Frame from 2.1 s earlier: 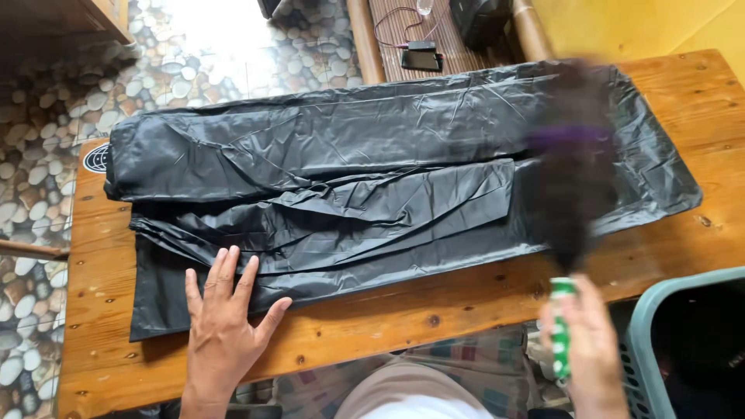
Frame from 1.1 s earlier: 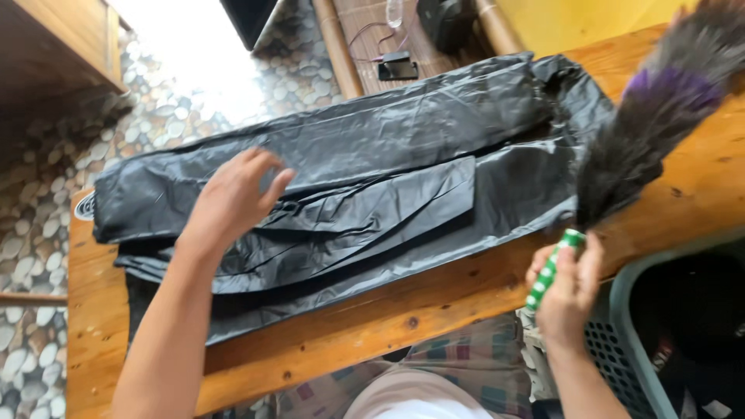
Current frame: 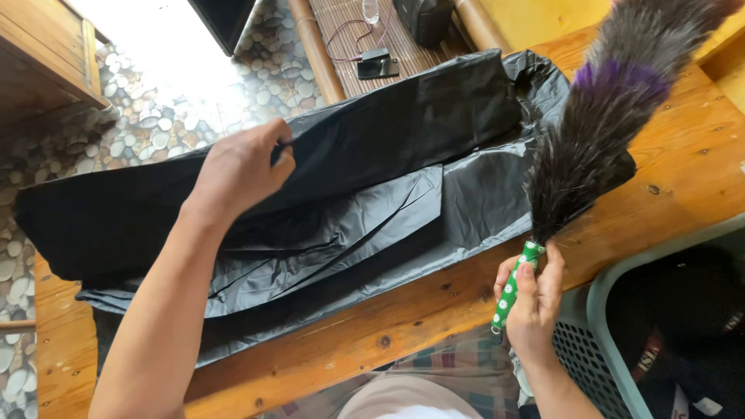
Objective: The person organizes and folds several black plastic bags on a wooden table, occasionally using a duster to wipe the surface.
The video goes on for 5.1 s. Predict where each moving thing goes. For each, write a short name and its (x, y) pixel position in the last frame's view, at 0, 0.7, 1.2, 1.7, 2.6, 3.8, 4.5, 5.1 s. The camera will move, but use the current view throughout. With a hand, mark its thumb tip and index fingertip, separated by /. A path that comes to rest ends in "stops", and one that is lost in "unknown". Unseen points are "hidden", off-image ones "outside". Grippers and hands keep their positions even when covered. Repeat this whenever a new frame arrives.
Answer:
black folded plastic bag: (343, 198) (322, 209) (322, 217) (338, 208) (312, 226) (328, 215) (344, 207) (334, 222)
feather duster with green dotted handle: (594, 145) (603, 157) (498, 169) (274, 227) (390, 235) (513, 167) (276, 269) (375, 239)
left hand: (286, 151)/(283, 145) (309, 246)/(314, 248) (318, 265)/(318, 259) (340, 302)/(328, 270) (336, 299)/(320, 253) (308, 285)/(287, 252) (299, 335)/(267, 284) (238, 292)/(238, 299)
right hand: (526, 266)/(535, 238) (538, 267)/(548, 242) (512, 314)/(513, 276) (327, 340)/(317, 287) (476, 314)/(462, 270) (519, 296)/(528, 261) (371, 350)/(355, 307) (461, 340)/(451, 288)

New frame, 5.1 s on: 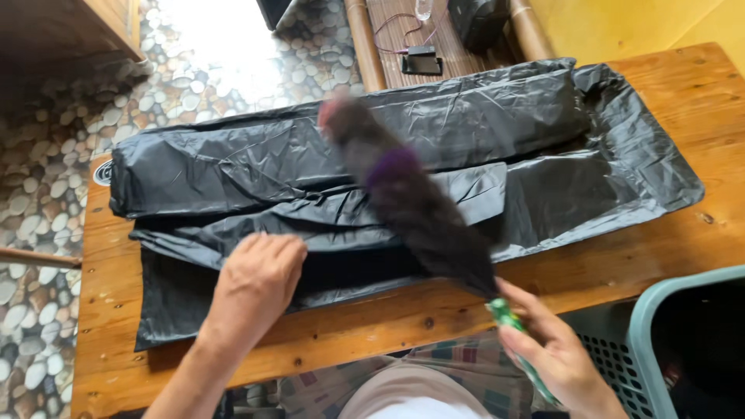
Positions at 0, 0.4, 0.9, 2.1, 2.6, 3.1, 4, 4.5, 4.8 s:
black folded plastic bag: (402, 196) (391, 191) (386, 189) (395, 184) (399, 183) (404, 181) (404, 186) (410, 178) (413, 177)
feather duster with green dotted handle: (431, 221) (541, 163) (312, 254) (675, 207) (611, 203) (609, 203) (434, 230) (491, 239) (414, 255)
left hand: (302, 248)/(300, 255) (267, 123)/(247, 102) (205, 196)/(196, 166) (246, 222)/(230, 172) (283, 202)/(302, 175) (280, 191)/(301, 171) (284, 135)/(295, 139) (300, 104)/(292, 102) (304, 139)/(300, 128)
right hand: (509, 330)/(502, 280) (545, 313)/(555, 267) (400, 364)/(385, 314) (608, 301)/(627, 277) (585, 305)/(595, 278) (586, 306)/(597, 278) (524, 376)/(513, 325) (514, 361)/(512, 313) (496, 375)/(478, 328)

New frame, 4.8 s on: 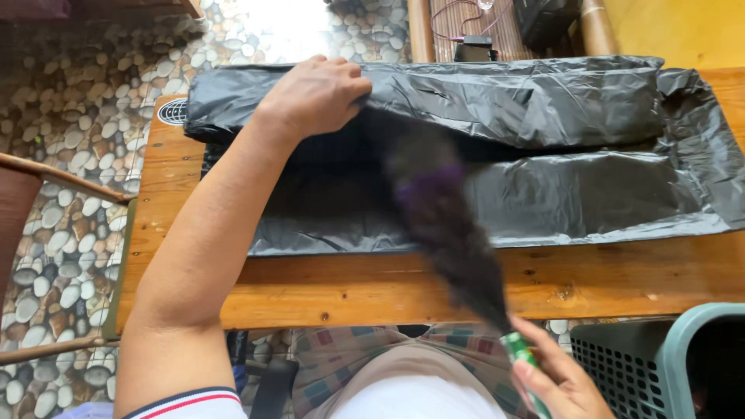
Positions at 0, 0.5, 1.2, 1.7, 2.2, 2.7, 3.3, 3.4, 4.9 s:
black folded plastic bag: (471, 157) (457, 150) (444, 153) (441, 153) (452, 151) (446, 148) (442, 155) (442, 155) (453, 155)
feather duster with green dotted handle: (452, 239) (469, 247) (429, 228) (372, 227) (494, 252) (709, 275) (322, 168) (487, 136) hidden
left hand: (363, 107)/(360, 95) (308, 157)/(312, 114) (292, 85)/(294, 84) (295, 85)/(299, 90) (292, 141)/(312, 120) (249, 138)/(233, 108) (232, 143)/(214, 116) (236, 146)/(215, 119) (212, 241)/(224, 226)
right hand: (520, 367)/(506, 320) (541, 365)/(524, 317) (506, 358)/(482, 304) (416, 324)/(405, 279) (551, 354)/(543, 315) (665, 339)/(691, 315) (386, 269)/(382, 224) (524, 230)/(525, 193) (663, 245)/(664, 206)

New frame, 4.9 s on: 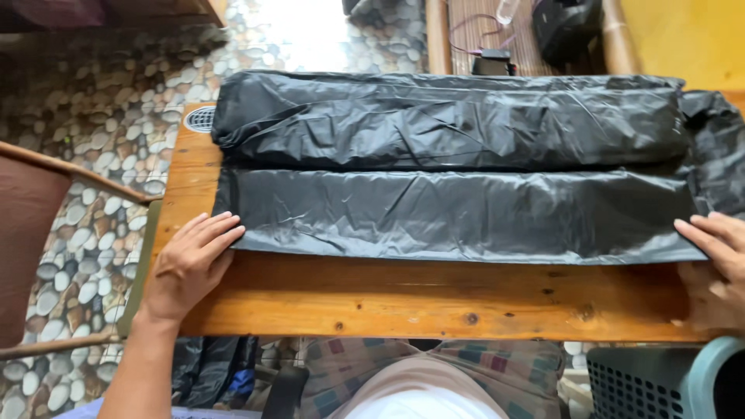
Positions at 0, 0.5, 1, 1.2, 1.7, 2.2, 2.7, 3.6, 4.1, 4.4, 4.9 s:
black folded plastic bag: (471, 169) (457, 183) (465, 178) (457, 180) (452, 182) (445, 182) (442, 178) (409, 173) (405, 163) (413, 160) (418, 156)
left hand: (229, 245)/(242, 230) (178, 236)/(180, 216) (224, 142)/(211, 148) (227, 146)/(213, 150) (220, 137)/(210, 140) (224, 130)/(213, 131) (225, 125)/(217, 126) (221, 124)/(215, 133) (220, 124)/(212, 134) (222, 123)/(213, 132) (206, 109)/(202, 119)

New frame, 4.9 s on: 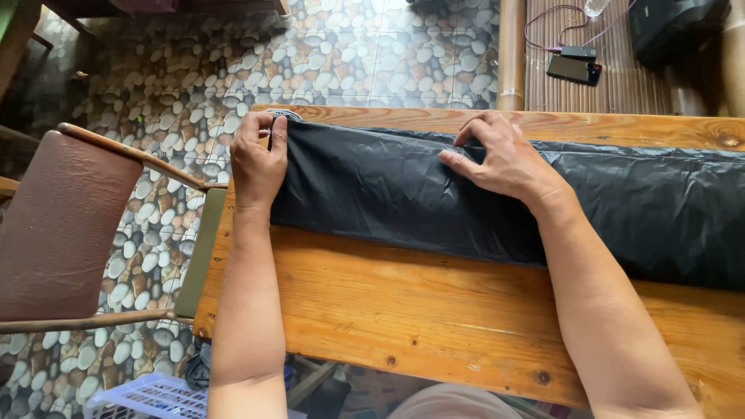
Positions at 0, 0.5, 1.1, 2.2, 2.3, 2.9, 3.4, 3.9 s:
left hand: (282, 116)/(277, 126) (295, 125)/(283, 122) (342, 139)/(330, 137) (336, 135)/(324, 140) (334, 133)/(322, 140) (340, 138)/(325, 141) (328, 130)/(318, 135) (391, 190)/(368, 151)
right hand: (445, 159)/(460, 148) (464, 160)/(485, 152) (470, 162)/(485, 150) (463, 158)/(481, 149) (461, 158)/(478, 150) (409, 173)/(416, 135) (376, 203)/(377, 165) (382, 202)/(379, 166)

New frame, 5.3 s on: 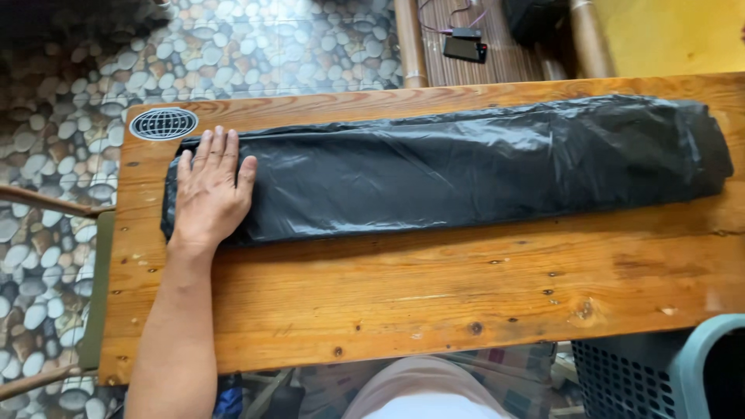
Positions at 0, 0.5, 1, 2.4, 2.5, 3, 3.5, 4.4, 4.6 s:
feather duster with green dotted handle: hidden (666, 170) (295, 255) (631, 221) outside outside outside outside outside
left hand: (252, 162)/(233, 132) (219, 144)/(211, 119) (191, 139)/(187, 120) (533, 127)/(513, 111) (536, 127)/(515, 108) (535, 127)/(515, 109) (521, 120)/(501, 111) (383, 135)/(362, 118) (382, 136)/(361, 118)

